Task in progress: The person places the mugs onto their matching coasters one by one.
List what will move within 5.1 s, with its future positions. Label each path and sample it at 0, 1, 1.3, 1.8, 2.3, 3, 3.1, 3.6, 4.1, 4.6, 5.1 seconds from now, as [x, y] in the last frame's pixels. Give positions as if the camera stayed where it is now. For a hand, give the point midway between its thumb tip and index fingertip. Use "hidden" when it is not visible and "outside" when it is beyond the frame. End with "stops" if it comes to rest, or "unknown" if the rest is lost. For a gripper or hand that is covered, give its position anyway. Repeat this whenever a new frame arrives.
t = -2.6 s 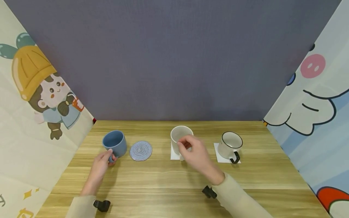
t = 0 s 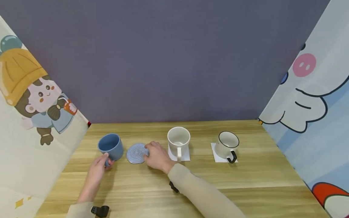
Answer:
blue mug: [111, 147] [111, 147] [112, 147] [112, 146] [112, 146] [120, 143] [121, 144] [127, 144] [131, 145] stops
left hand: [109, 159] [109, 159] [109, 159] [108, 158] [109, 157] [116, 156] [117, 156] [123, 157] [128, 157] [129, 158] [131, 158]
right hand: [146, 152] [146, 157] [146, 157] [145, 157] [145, 157] [146, 158] stops

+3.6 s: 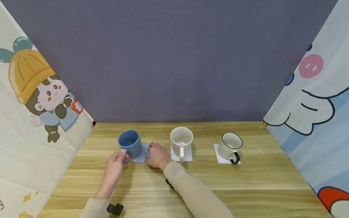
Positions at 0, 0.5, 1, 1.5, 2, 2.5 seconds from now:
left hand: [126, 155] [131, 155] [133, 157] stops
right hand: [148, 157] [147, 158] [148, 159] [148, 159] [151, 160] [155, 166]

